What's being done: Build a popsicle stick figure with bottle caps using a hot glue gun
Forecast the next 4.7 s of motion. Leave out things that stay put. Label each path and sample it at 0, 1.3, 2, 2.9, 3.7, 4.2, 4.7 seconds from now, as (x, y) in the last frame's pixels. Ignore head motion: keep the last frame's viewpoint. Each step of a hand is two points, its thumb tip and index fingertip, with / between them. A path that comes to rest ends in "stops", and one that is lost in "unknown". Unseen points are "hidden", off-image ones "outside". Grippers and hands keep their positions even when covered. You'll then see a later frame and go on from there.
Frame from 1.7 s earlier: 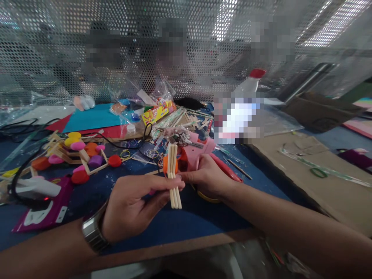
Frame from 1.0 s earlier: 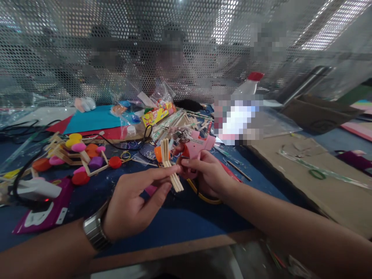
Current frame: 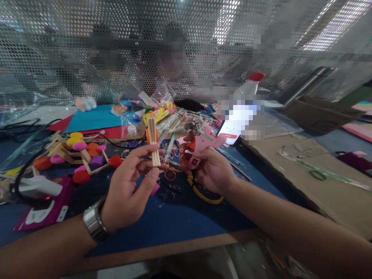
wooden stick assembly with orange cap: (154, 144) (158, 147) (166, 155) (175, 168) (175, 195) (155, 162) (135, 149)
pink hot glue gun: (202, 144) (201, 147) (201, 146) (208, 147) (204, 159) (210, 138) (201, 137)
left hand: (159, 167)/(161, 148) (161, 170)/(163, 151) (166, 182)/(172, 161) (168, 186)/(180, 174) (178, 191)/(177, 189) (159, 156)/(158, 158) (139, 139)/(139, 143)
right hand: (193, 155)/(186, 140) (176, 165)/(182, 147) (181, 157)/(183, 145) (180, 161)/(186, 152) (179, 188)/(180, 172) (199, 141)/(191, 151) (185, 144)/(190, 154)

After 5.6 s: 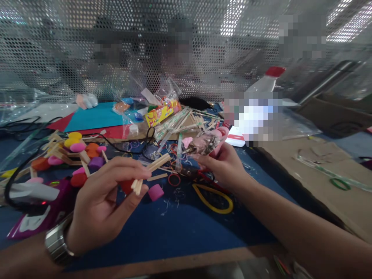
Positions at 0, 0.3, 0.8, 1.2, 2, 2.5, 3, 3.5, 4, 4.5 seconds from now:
wooden stick assembly with orange cap: (143, 175) (144, 179) (143, 181) (142, 182) (142, 185) stops
left hand: (140, 182)/(149, 178) (141, 187)/(153, 181) (139, 188)/(153, 183) (139, 190)/(153, 184) (140, 191)/(155, 185) (137, 188)/(157, 183) (138, 190)/(157, 184) (141, 189)/(154, 184) (138, 189)/(155, 184) (138, 191)/(154, 185)
right hand: (189, 156)/(198, 154) (190, 159)/(200, 157) (194, 160)/(200, 155) (194, 160)/(200, 156) (195, 160)/(201, 158) stops

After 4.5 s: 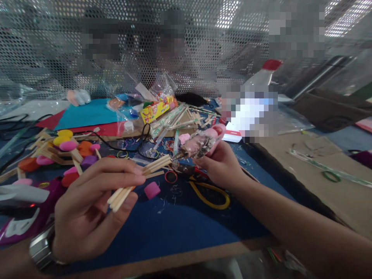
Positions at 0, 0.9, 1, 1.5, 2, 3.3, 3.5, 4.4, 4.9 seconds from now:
wooden stick assembly with orange cap: (133, 185) (133, 186) (133, 186) (133, 186) (133, 187) (135, 190) (135, 190) (142, 183) (120, 171)
left hand: (131, 191)/(148, 184) (129, 190)/(146, 183) (129, 190)/(147, 183) (131, 190)/(148, 185) (129, 192)/(150, 184) (131, 191)/(150, 188) (134, 192)/(153, 188) (138, 189)/(155, 184) unknown
right hand: (193, 158)/(198, 154) (193, 159)/(198, 154) (193, 158)/(198, 154) (193, 158)/(198, 154) (192, 158)/(198, 154) (193, 159)/(199, 155) (193, 158)/(201, 157) (178, 160)/(188, 155) (180, 158)/(181, 152)

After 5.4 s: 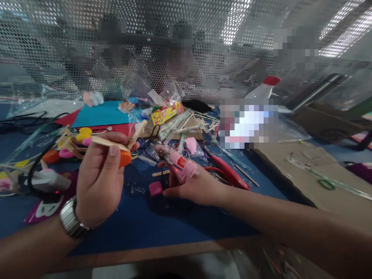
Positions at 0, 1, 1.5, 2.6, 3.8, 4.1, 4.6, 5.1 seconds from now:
wooden stick assembly with orange cap: (124, 148) (143, 161) (154, 173) (157, 176) (156, 177) (154, 177) (154, 176) (158, 188)
pink hot glue gun: (179, 162) (221, 149) (228, 154) (227, 160) (231, 164) (233, 167) (224, 161) (218, 162)
pink bottle cap: (155, 188) (187, 158) (195, 166) (195, 170) (195, 173) (195, 175) (192, 172) (187, 176)
left hand: (124, 144)/(126, 139) (141, 162)/(148, 156) (152, 179)/(168, 170) (156, 181)/(173, 173) (160, 183)/(169, 166) (159, 181)/(167, 166) (161, 178)/(162, 163) (165, 191)/(158, 170)
right hand: (161, 196)/(159, 171) (191, 164)/(206, 157) (194, 170)/(211, 163) (194, 172)/(211, 169) (196, 178)/(211, 173) (196, 180)/(210, 175) (190, 178)/(207, 171) (186, 182)/(202, 173)

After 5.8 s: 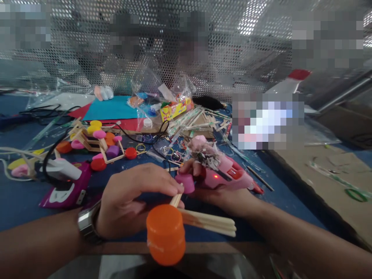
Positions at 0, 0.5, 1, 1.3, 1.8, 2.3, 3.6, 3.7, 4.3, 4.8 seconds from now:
wooden stick assembly with orange cap: (180, 215) (173, 199) (159, 176) (154, 168) (152, 171) (153, 175) stops
pink hot glue gun: (218, 167) (220, 167) (226, 166) (228, 167) (233, 171) (234, 170) (237, 171) (238, 170) (234, 170) (234, 171)
pink bottle cap: (185, 183) (188, 182) (191, 174) (192, 173) (195, 176) (195, 176) (198, 175) (198, 175) (196, 176) (195, 177)
left hand: (183, 210)/(184, 197) (177, 198)/(183, 187) (171, 179)/(176, 170) (174, 173)/(170, 166) (175, 177)/(168, 169) (177, 181)/(172, 172) (175, 181)/(168, 172) (175, 182)/(169, 173) (175, 183)/(174, 174) (175, 183)/(174, 174)
right hand: (185, 191)/(196, 178) (188, 191)/(194, 179) (187, 190)/(195, 173) (187, 189)/(194, 173) (190, 188)/(195, 174) (190, 191)/(196, 175) (195, 182)/(202, 175) (195, 183)/(201, 174) (191, 188)/(198, 177) (190, 188)/(197, 177)

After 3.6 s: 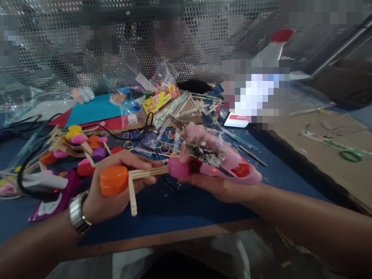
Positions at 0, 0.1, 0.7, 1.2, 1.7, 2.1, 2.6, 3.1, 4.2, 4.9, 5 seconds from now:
wooden stick assembly with orange cap: (131, 177) (131, 176) (132, 178) (132, 176) (132, 177) (132, 178) (132, 178) (133, 178) (119, 148) (119, 154) (121, 149)
pink hot glue gun: (216, 157) (217, 156) (214, 156) (215, 157) (213, 157) (213, 157) (214, 157) (212, 155) (203, 144) stops
pink bottle cap: (178, 167) (179, 167) (178, 168) (178, 170) (178, 169) (179, 169) (178, 169) (178, 169) (158, 150) (153, 197) (148, 185)
left hand: (157, 177)/(147, 170) (158, 178)/(147, 170) (158, 179)/(152, 171) (159, 179)/(152, 171) (157, 180)/(152, 170) (159, 179)/(152, 169) (158, 181)/(151, 169) (159, 178)/(152, 169) (144, 148)/(137, 146) (129, 168)/(135, 159) (128, 160)/(136, 153)
right hand: (177, 175)/(183, 167) (176, 175)/(182, 165) (174, 181)/(180, 169) (174, 181)/(181, 169) (175, 181)/(180, 170) (175, 180)/(179, 168) (176, 180)/(180, 167) (176, 180)/(180, 167) (173, 155)/(177, 151) (178, 151)/(180, 155) (180, 151)/(181, 155)

